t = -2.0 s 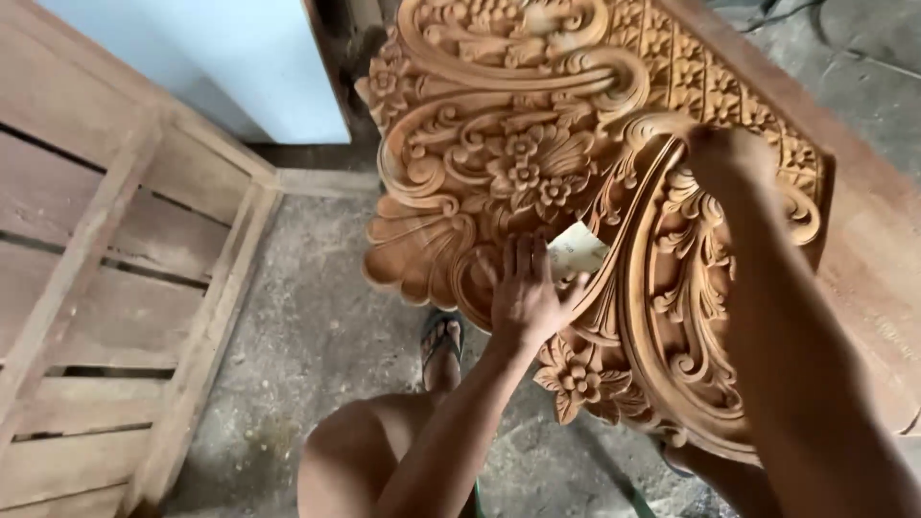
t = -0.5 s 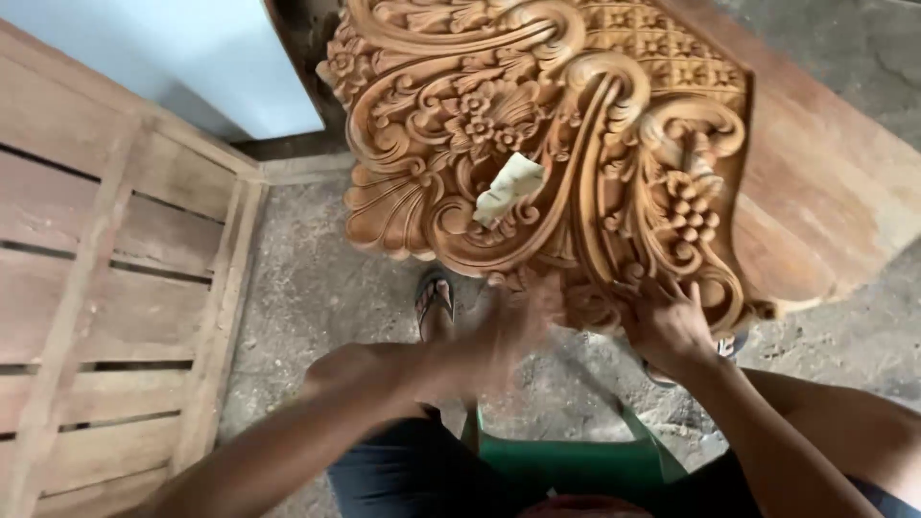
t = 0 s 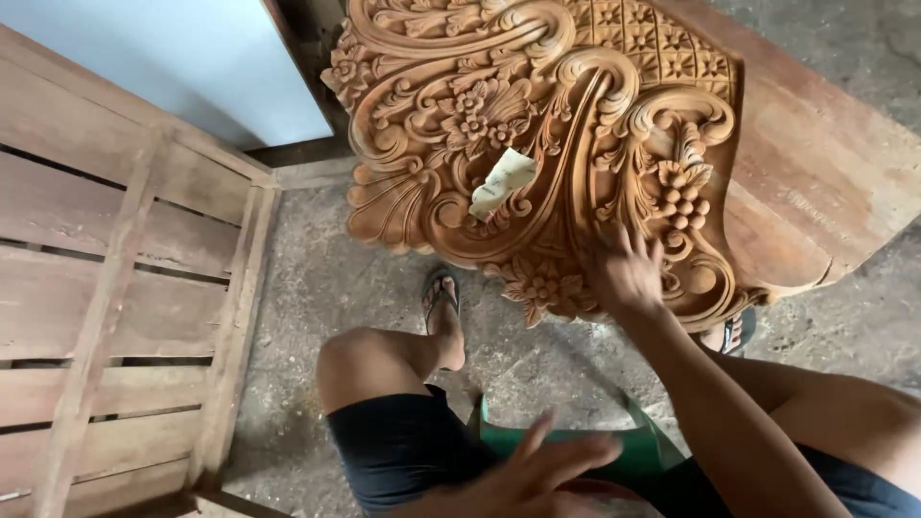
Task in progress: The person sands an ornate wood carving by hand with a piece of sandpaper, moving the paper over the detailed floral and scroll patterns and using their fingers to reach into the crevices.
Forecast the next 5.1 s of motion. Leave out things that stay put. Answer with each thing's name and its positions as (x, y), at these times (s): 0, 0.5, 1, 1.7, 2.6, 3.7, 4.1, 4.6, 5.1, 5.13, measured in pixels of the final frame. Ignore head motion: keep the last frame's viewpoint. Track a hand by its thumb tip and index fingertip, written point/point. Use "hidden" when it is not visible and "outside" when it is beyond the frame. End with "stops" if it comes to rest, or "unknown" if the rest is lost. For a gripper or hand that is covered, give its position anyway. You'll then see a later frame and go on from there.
small folded red sandpaper with pale backing: hidden hidden hidden hidden hidden (580, 248) (548, 251) (531, 240) hidden hidden
left hand: (575, 506)/(576, 427) (531, 229)/(494, 187) (533, 227)/(495, 184) (534, 221)/(494, 177) (523, 211)/(496, 179) (522, 211)/(498, 180) (519, 209)/(495, 179) (521, 214)/(495, 178) (525, 200)/(500, 173) (526, 202)/(500, 174)
right hand: (585, 266)/(580, 218) (576, 236)/(585, 234) (575, 214)/(595, 225) (596, 255)/(603, 226) (571, 247)/(573, 234) (591, 277)/(578, 269) (570, 279)/(566, 277) (539, 260)/(541, 245) (551, 297)/(558, 285) (554, 302)/(560, 290)

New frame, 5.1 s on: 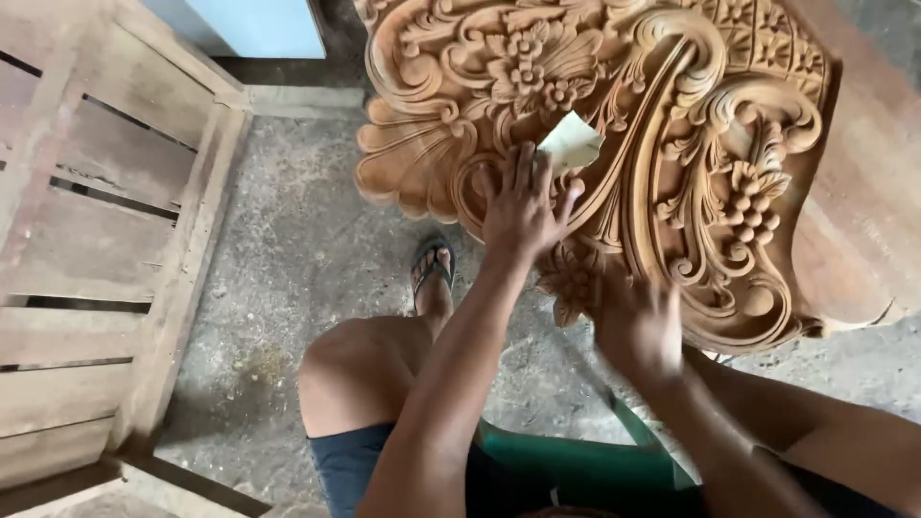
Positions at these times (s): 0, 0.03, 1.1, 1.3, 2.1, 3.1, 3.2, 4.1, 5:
small folded red sandpaper with pale backing: hidden hidden hidden hidden (687, 289) (592, 248) (540, 235) (526, 258) (514, 290)
left hand: (571, 182)/(543, 143) (572, 185)/(543, 144) (572, 185)/(543, 144) (569, 183)/(540, 142) (554, 148)/(507, 116) (603, 274)/(604, 268) (542, 255)/(541, 230) (513, 280)/(524, 255) (504, 293)/(489, 285)
right hand: (592, 304)/(599, 289) (593, 309)/(599, 295) (590, 328)/(573, 312) (583, 332)/(570, 316) (721, 320)/(703, 300) (649, 268)/(659, 233) (650, 264)/(664, 234) (639, 257)/(669, 210) (640, 266)/(668, 219)

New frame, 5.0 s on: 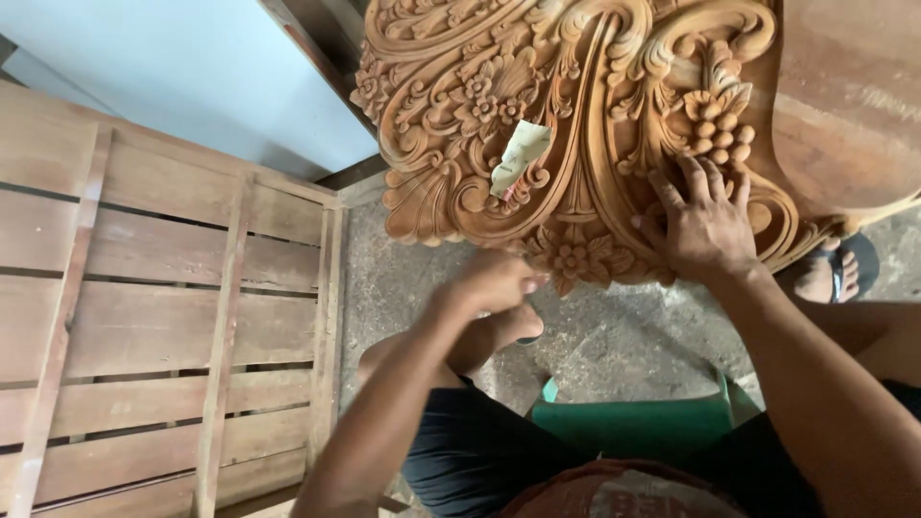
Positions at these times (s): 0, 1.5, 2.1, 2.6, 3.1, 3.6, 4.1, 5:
small folded red sandpaper with pale backing: (535, 276) (627, 222) (612, 230) (601, 236) (612, 227) (609, 219) (600, 221) hidden
left hand: (524, 280)/(515, 278) (590, 227)/(599, 228) (538, 174)/(498, 155) (537, 172)/(501, 152) (547, 179)/(514, 159) stops
right hand: (636, 219)/(655, 169) (611, 231)/(613, 217) (585, 246)/(570, 227) (611, 245)/(576, 224) (619, 241)/(594, 231) (629, 234)/(603, 222) (609, 226)/(581, 228) (583, 234)/(608, 222)

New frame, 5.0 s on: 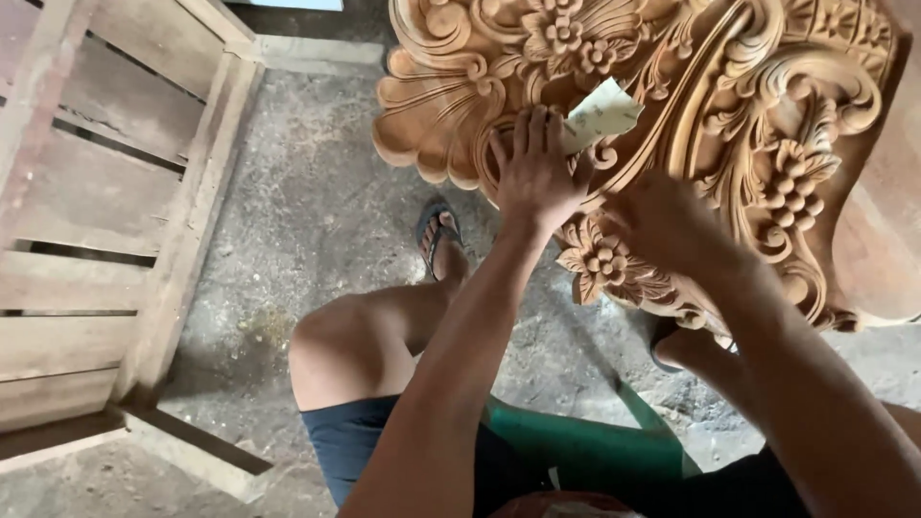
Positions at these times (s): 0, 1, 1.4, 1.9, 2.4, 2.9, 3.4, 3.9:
right hand: (600, 236)/(623, 230) (635, 300)/(653, 270) (628, 306)/(635, 316) (658, 259)/(660, 247) (642, 331)/(609, 288) (686, 273)/(679, 237) (654, 277)/(669, 264) (680, 320)/(663, 269)

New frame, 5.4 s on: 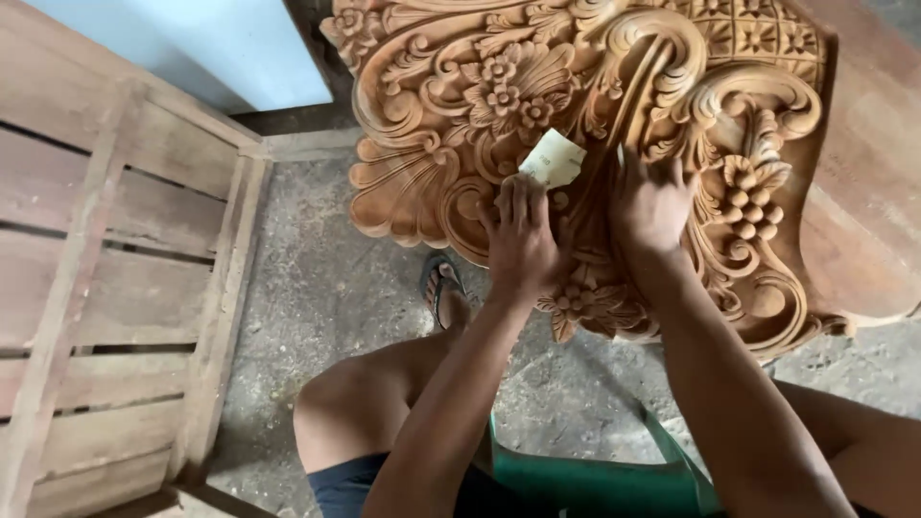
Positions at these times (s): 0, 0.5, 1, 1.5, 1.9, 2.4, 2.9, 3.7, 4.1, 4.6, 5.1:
small folded red sandpaper with pale backing: (622, 155) hidden hidden hidden hidden (728, 341) (639, 278) hidden hidden (649, 249) hidden
left hand: (557, 220)/(535, 178) (564, 219)/(536, 178) (566, 221)/(534, 174) (572, 218)/(540, 173) (580, 221)/(560, 169) (734, 330)/(750, 312) (654, 305)/(653, 285) (618, 222)/(590, 193) (567, 224)/(538, 182) (570, 229)/(538, 187) (574, 222)/(548, 181)
right hand: (633, 197)/(632, 163) (622, 215)/(625, 201) (624, 209)/(627, 187) (623, 99)/(632, 106) (681, 324)/(666, 290) (728, 333)/(719, 309) (748, 310)/(739, 268) (691, 266)/(703, 233) (687, 301)/(676, 277) (654, 286)/(663, 284) (640, 276)/(646, 262)

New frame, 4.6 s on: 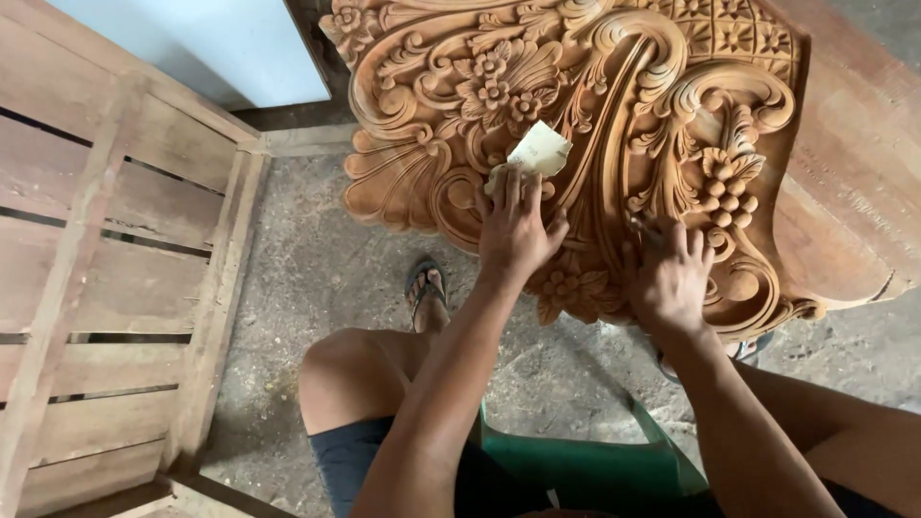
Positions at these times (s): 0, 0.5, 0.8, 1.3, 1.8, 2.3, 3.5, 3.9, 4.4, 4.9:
right hand: (649, 264)/(659, 262) (631, 251)/(638, 237) (635, 246)/(644, 234) (637, 247)/(633, 236) (623, 182)/(624, 181) (627, 168)/(623, 173) (622, 252)/(617, 240) (625, 276)/(619, 254) (633, 247)/(656, 225) (636, 265)/(658, 263)

